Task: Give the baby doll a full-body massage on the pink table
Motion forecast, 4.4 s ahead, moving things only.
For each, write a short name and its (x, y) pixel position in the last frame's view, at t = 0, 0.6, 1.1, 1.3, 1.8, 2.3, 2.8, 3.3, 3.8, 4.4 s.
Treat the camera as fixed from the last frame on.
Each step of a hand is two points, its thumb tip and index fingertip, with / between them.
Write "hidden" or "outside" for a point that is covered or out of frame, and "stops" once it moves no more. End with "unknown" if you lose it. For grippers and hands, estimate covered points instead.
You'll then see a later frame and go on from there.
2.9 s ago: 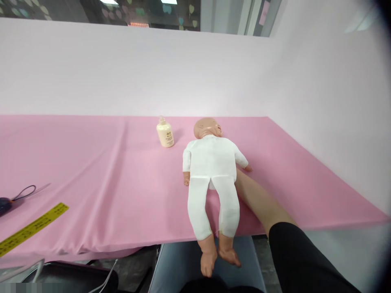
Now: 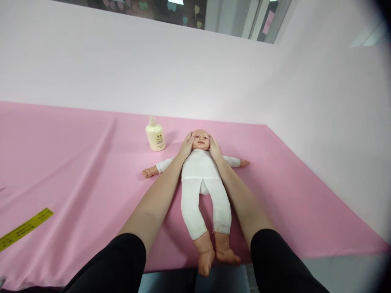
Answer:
left hand: (193, 134)/(192, 130) (198, 139)/(190, 132) (192, 137)/(192, 132) (167, 116)/(160, 106) (216, 163)/(219, 160) (219, 191)/(213, 168) (195, 167)/(193, 157) (189, 162)/(187, 154) (186, 161)/(185, 153) (202, 185)/(203, 170)
right hand: (208, 134)/(206, 132) (200, 141)/(207, 134) (203, 145)/(207, 137) (210, 145)/(211, 137) (192, 181)/(186, 181) (204, 159)/(201, 150) (208, 166)/(211, 156) (213, 162)/(213, 154) unknown

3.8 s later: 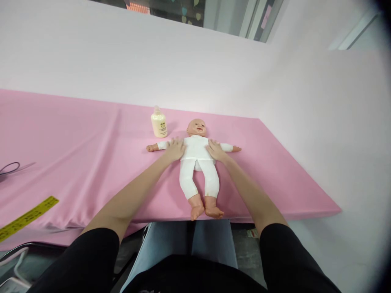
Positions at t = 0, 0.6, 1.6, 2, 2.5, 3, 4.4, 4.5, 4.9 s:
left hand: (184, 146)/(183, 140) (197, 164)/(198, 154) (169, 137)/(163, 131) (174, 139)/(171, 131) (185, 145)/(188, 138) (162, 134)/(161, 132) (163, 136)/(163, 132) (161, 136)/(162, 132) (188, 146)/(190, 139)

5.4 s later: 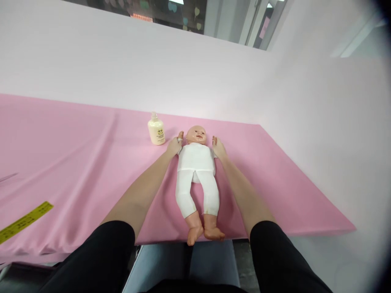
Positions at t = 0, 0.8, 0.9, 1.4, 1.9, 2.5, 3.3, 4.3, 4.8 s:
left hand: (184, 137)/(183, 139) (185, 136)/(184, 135) (185, 135)/(183, 134) (183, 152)/(184, 144) (181, 134)/(179, 132) (181, 137)/(180, 135) (179, 149)/(177, 140) (183, 142)/(183, 138) (181, 140)/(179, 134)
right hand: (212, 137)/(213, 135) (211, 136)/(212, 134) (213, 136)/(214, 134) (212, 156)/(209, 147) (212, 135)/(214, 134) (216, 141)/(217, 134) (215, 157)/(214, 148) (215, 149)/(215, 138) (214, 145)/(217, 136)

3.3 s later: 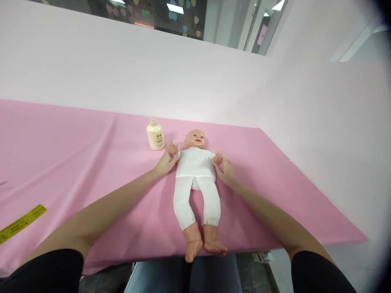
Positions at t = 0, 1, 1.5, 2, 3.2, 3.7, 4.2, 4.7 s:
left hand: (178, 155)/(176, 145) (182, 148)/(182, 143) (180, 145)/(178, 139) (179, 139)/(180, 142) (164, 150)/(162, 145) (151, 153)/(152, 153) (157, 153)/(155, 150) (188, 170)/(191, 162)
right hand: (215, 163)/(215, 153) (215, 154)/(215, 143) (214, 150)/(217, 140) (216, 143)/(216, 138) (231, 152)/(239, 145) unknown

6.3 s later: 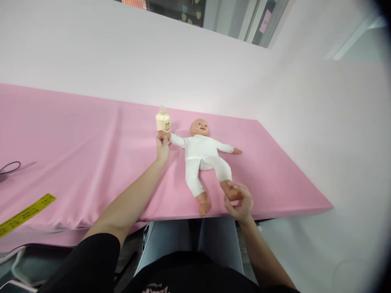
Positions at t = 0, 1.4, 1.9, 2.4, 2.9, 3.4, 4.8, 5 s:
left hand: (171, 135)/(171, 134) (184, 142)/(183, 139) (191, 149)/(191, 144) (162, 133)/(163, 135) (194, 154)/(197, 149) (174, 137)/(174, 135) (174, 138)/(173, 136) (178, 139)/(178, 136)
right hand: (225, 196)/(233, 188) (221, 178)/(227, 168) (222, 173)/(227, 166) (224, 198)/(230, 187) (213, 169)/(217, 159) (218, 189)/(221, 179) (219, 203)/(220, 194) (218, 205)/(219, 195)

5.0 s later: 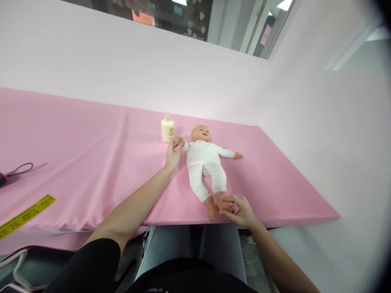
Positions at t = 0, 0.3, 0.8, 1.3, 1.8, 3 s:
left hand: (181, 144)/(181, 141) (200, 161)/(206, 158) unknown
right hand: (220, 211)/(221, 201) (216, 173)/(219, 169) (220, 207)/(220, 197) (216, 183)/(218, 176) (225, 212)/(223, 203) (231, 149)/(230, 147)

